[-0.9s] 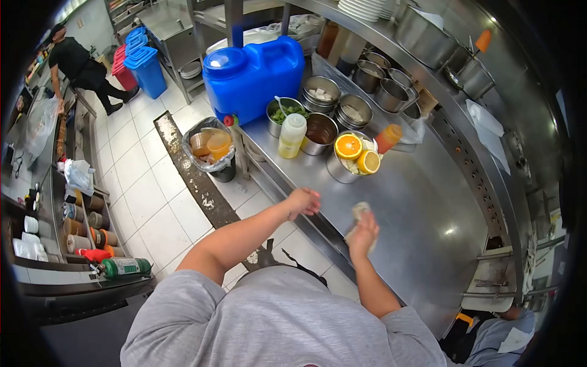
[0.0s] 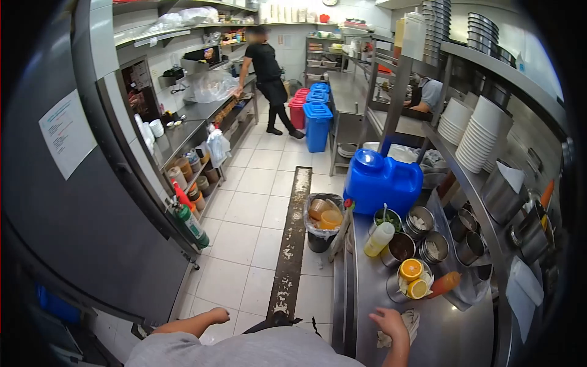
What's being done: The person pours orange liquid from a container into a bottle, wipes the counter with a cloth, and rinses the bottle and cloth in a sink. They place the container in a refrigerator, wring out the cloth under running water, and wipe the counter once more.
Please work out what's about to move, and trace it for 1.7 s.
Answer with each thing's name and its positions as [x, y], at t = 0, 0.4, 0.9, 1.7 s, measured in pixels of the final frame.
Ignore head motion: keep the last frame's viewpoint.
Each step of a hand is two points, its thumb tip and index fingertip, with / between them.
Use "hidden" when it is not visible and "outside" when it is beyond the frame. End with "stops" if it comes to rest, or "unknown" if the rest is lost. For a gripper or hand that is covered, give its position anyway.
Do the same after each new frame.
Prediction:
left hand: [230, 320]/[229, 316] [215, 312]/[216, 310] [189, 248]/[190, 248] [188, 180]/[190, 188]
right hand: [370, 318]/[378, 309] [281, 262]/[281, 252] [310, 290]/[313, 290] [237, 128]/[237, 136]

